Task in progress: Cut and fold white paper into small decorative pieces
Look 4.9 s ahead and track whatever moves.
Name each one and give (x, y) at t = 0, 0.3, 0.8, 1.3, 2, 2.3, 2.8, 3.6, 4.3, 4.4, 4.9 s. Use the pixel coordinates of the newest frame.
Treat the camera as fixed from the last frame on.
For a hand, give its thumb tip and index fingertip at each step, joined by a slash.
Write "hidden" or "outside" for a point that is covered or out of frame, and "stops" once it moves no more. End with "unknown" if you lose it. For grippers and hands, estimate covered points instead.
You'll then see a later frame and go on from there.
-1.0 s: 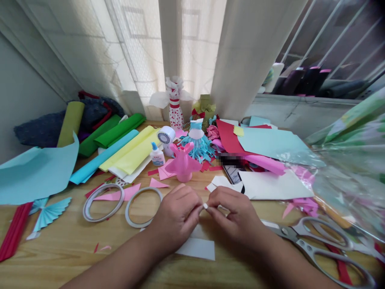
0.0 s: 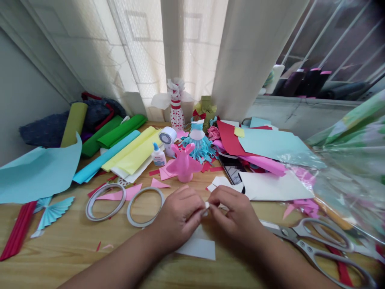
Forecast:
left hand: (200, 207)/(203, 217) (200, 206)/(203, 215) (203, 204)/(203, 211) (202, 203)/(203, 210) (201, 204)/(203, 213) (201, 205)/(203, 215) (202, 206)/(202, 196) (203, 202)/(202, 208) (208, 207)/(202, 215) (207, 207)/(202, 218) (209, 208)/(202, 215)

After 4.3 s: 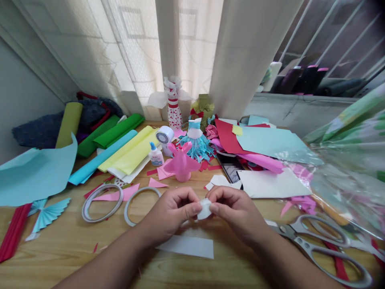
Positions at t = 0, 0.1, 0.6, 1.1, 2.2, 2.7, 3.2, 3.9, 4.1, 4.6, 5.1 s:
small white paper square: (205, 209) (205, 210) (203, 210) (203, 203) (204, 205) (201, 203) (200, 199) (202, 200) (204, 202) (209, 200) (206, 202)
left hand: (205, 206)/(199, 215) (204, 206)/(199, 217) (206, 207)/(199, 214) (204, 205)/(200, 212) (204, 207)/(201, 215) (206, 211)/(198, 212) (204, 203)/(196, 209) (203, 204)/(196, 210) (203, 203)/(196, 209) (197, 199)/(194, 200) (208, 207)/(202, 209)

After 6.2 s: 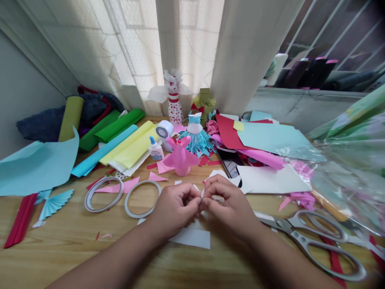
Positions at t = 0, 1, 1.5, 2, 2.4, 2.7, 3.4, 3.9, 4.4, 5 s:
small white paper square: (203, 195) (207, 198) (206, 197) (206, 199) (210, 187) (206, 192) (213, 189) (211, 191) (203, 191) (203, 195)
thin translucent white scrap: hidden hidden hidden hidden hidden hidden (195, 191) (195, 205) hidden hidden
right hand: (207, 200)/(207, 205) (210, 201)/(215, 202) (209, 200)/(213, 201) (209, 201)/(214, 202) (211, 194)/(214, 199) (207, 197)/(210, 201) (216, 189)/(219, 191) (214, 192)/(218, 195) (208, 195)/(211, 197) (208, 197)/(208, 196)

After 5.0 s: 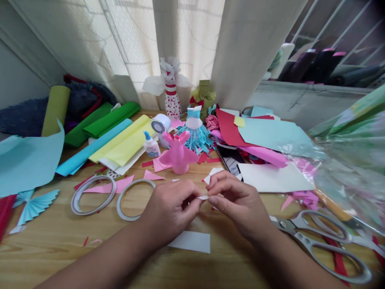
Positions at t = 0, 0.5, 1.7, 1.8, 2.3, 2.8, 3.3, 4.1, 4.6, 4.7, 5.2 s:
yellow utility knife: (333, 206) (333, 206) (333, 206) (333, 206) (333, 206) (333, 206) (324, 196) (344, 173) (342, 155) (343, 147) (262, 211)
small white paper square: (203, 197) (202, 197) (197, 198) (198, 199) (202, 208) (228, 261) (223, 229) (219, 223) (219, 222) (219, 224) (215, 213)
clear plastic sheet: (346, 177) (346, 177) (346, 177) (346, 177) (346, 177) (346, 177) (346, 177) (366, 156) (382, 137) (377, 129) (311, 136)
left hand: (200, 196)/(199, 203) (200, 196)/(197, 203) (199, 192)/(196, 195) (199, 191)/(197, 193) (205, 196)/(201, 199) (226, 246)/(224, 255) (220, 231)/(218, 242) (215, 219)/(212, 229) (215, 218)/(212, 228) (216, 219)/(213, 229) (215, 209)/(212, 216)
right hand: (209, 199)/(210, 199) (210, 199)/(210, 198) (261, 187)/(257, 185) (285, 198)/(279, 196) (352, 239)/(341, 235) (276, 219)/(264, 215) (337, 203)/(326, 198) (358, 187)/(350, 175) (336, 168)/(331, 166) (338, 158)/(329, 160) (259, 228)/(249, 208)

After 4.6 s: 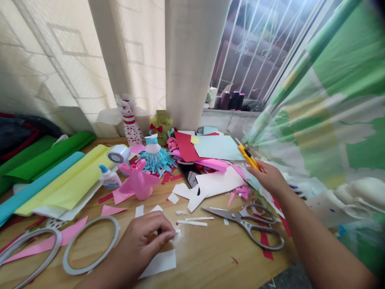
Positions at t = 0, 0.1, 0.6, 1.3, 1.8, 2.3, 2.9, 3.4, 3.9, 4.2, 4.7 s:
yellow utility knife: (250, 158) (249, 153) (202, 212) (216, 199) (195, 183) (187, 178) (181, 216) (178, 210) (173, 203) (172, 205) (178, 215)
small white paper square: (176, 234) (175, 235) (167, 227) (159, 218) (162, 219) (162, 215) (156, 228) (152, 224) (182, 255) (182, 257) (178, 276)
clear plastic sheet: (259, 146) (256, 142) (229, 153) stops
left hand: (172, 231)/(171, 241) (172, 232)/(171, 242) (167, 222)/(166, 230) (161, 214)/(159, 220) (162, 215)/(161, 223) (161, 214)/(163, 221) (157, 219)/(158, 227) (158, 213)/(155, 219) (185, 252)/(186, 253) (186, 255)/(187, 257) (180, 269)/(181, 267)
right hand: (248, 167)/(247, 166) (247, 161)/(246, 162) (203, 226)/(199, 213) (245, 190)/(235, 178) (193, 178)/(184, 186) (201, 170)/(208, 161) (177, 220)/(185, 218) (183, 196)/(173, 195) (172, 208)/(173, 186) (172, 208)/(171, 183) (173, 205)/(176, 189)

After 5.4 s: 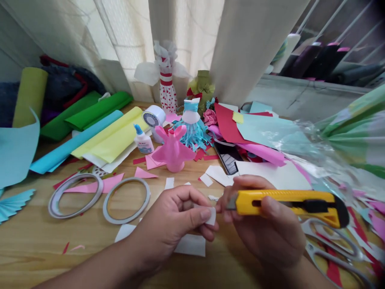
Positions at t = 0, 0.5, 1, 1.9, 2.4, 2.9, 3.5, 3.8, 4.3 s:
yellow utility knife: (286, 206) (292, 212) stops
small white paper square: (210, 216) (197, 204) (197, 204) (197, 206) stops
right hand: (263, 199)/(242, 185) (250, 204)/(233, 193) (246, 204)/(232, 194) (243, 206)/(229, 196) stops

